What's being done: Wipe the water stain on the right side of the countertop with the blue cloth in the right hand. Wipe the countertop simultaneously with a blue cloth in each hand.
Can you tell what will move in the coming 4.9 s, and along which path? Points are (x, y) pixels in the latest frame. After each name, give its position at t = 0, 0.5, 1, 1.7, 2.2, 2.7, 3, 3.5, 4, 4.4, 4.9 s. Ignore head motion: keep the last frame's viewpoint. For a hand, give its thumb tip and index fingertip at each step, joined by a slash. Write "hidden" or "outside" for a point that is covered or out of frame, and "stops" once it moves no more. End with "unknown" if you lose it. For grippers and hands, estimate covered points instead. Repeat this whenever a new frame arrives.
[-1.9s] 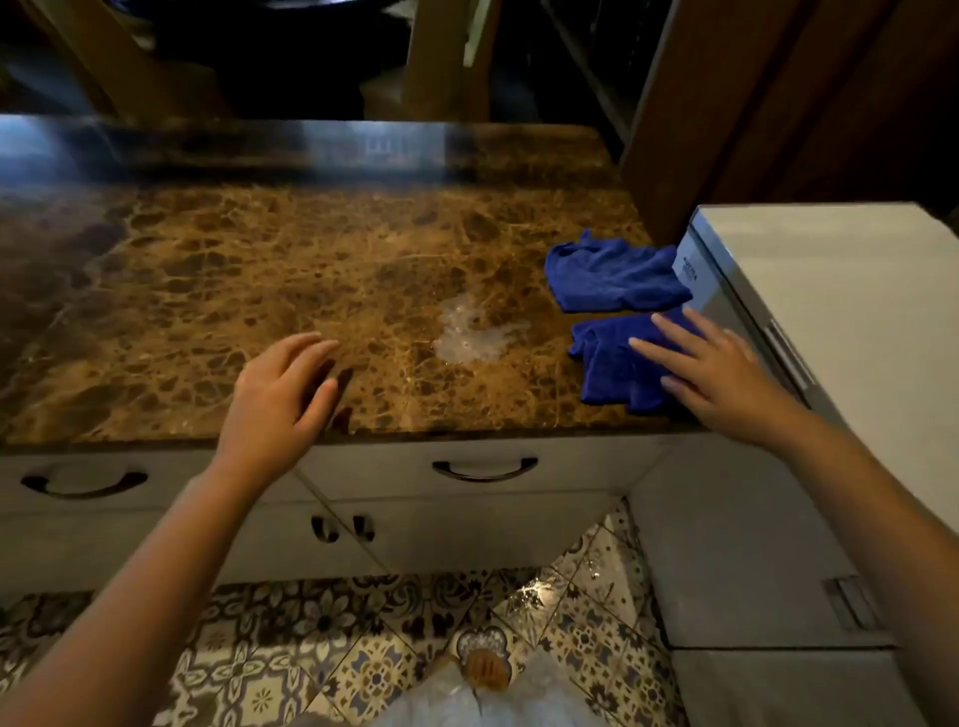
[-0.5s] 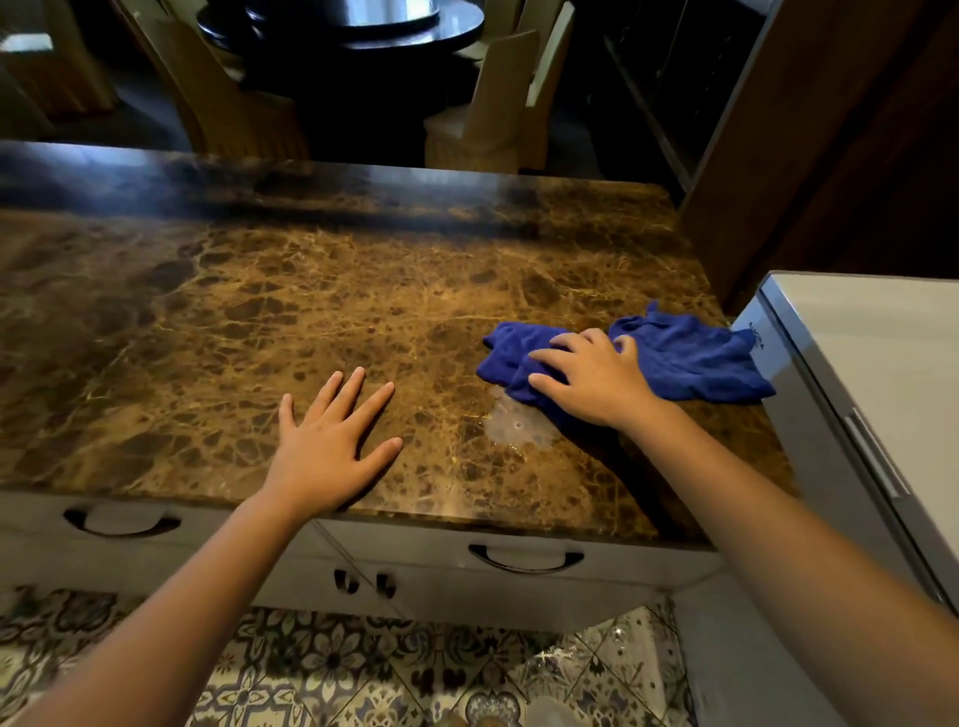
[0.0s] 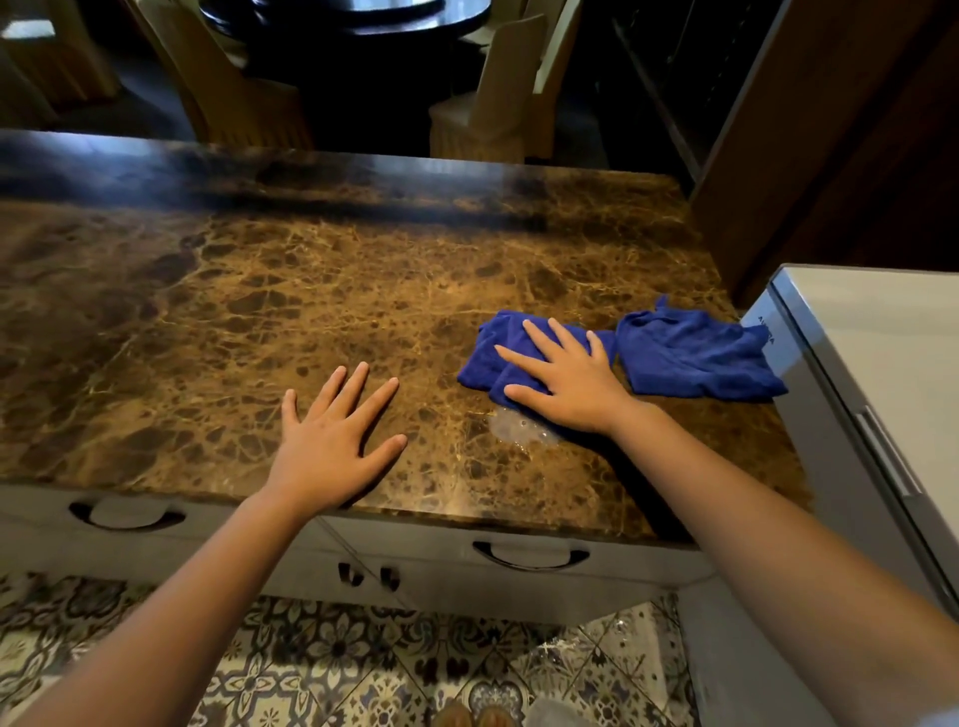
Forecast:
folded dark blue cloth: (536, 360) (486, 473) (543, 457) (525, 493) (754, 477) (697, 486) (725, 486) stops
blue cloth with loop: (697, 355) (697, 355) (697, 355) (697, 355) (697, 355) (697, 355) (697, 355) (697, 355) (705, 350) (706, 360) (467, 337)
left hand: (401, 432)/(394, 374) (403, 435)/(395, 376) (402, 433)/(395, 376) (403, 435)/(395, 376) (403, 437)/(396, 376) (403, 436)/(395, 376) (403, 435)/(395, 376) (554, 373)/(558, 324) (702, 383)/(720, 348) (685, 372)/(698, 352) (454, 355)/(456, 332)
right hand: (505, 386)/(499, 345) (465, 515)/(441, 475) (544, 443)/(534, 407) (537, 522)/(520, 492) (774, 486)/(749, 445) (715, 490)/(693, 442) (711, 505)/(690, 442) (702, 495)/(683, 434) (691, 490)/(683, 434) (694, 489)/(682, 436) (662, 473)/(637, 414)

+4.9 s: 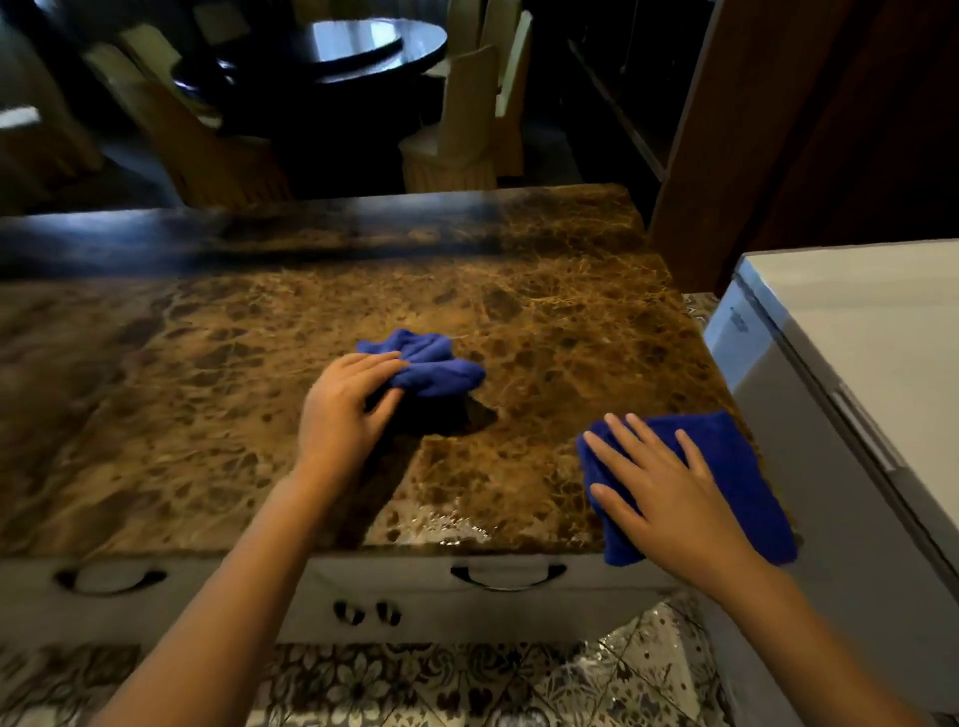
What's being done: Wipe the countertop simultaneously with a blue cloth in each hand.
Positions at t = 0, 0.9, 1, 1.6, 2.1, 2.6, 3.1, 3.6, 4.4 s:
blue cloth with loop: (415, 367) (335, 368) (341, 368) (426, 492) (373, 532) (333, 410) (446, 337) (480, 486) (366, 360)
left hand: (401, 386)/(404, 364) (377, 371)/(368, 330) (387, 372)/(378, 331) (475, 518)/(481, 453) (373, 516)/(399, 488) (377, 418)/(367, 371) (478, 350)/(480, 314) (506, 519)/(534, 474) (361, 342)/(381, 344)
right hand: (604, 481)/(587, 424) (606, 478)/(594, 428) (606, 481)/(594, 430) (608, 484)/(596, 430) (610, 485)/(597, 430) (626, 482)/(617, 430) (627, 483)/(617, 428) (629, 480)/(618, 428) (650, 477)/(638, 420)

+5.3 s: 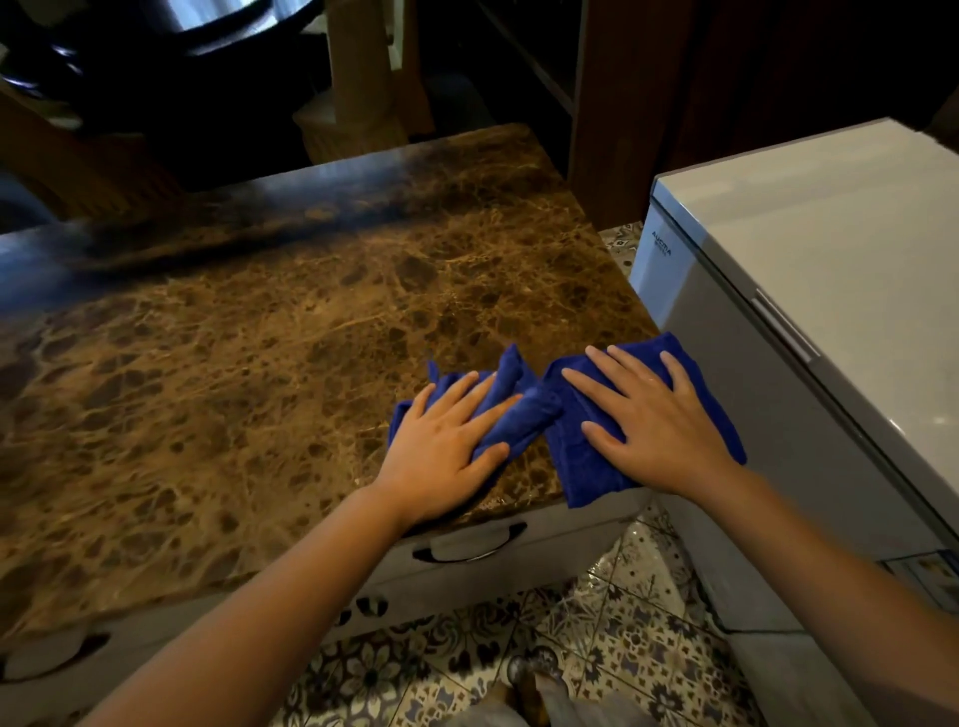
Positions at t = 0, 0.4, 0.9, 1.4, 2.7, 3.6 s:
blue cloth with loop: (474, 414) (490, 477) (502, 550) (487, 333) (595, 300) (587, 310)
left hand: (506, 439)/(519, 386) (524, 505)/(549, 455) (508, 577)/(540, 531) (484, 363)/(503, 310) (572, 342)/(598, 301) (307, 464)/(294, 429)

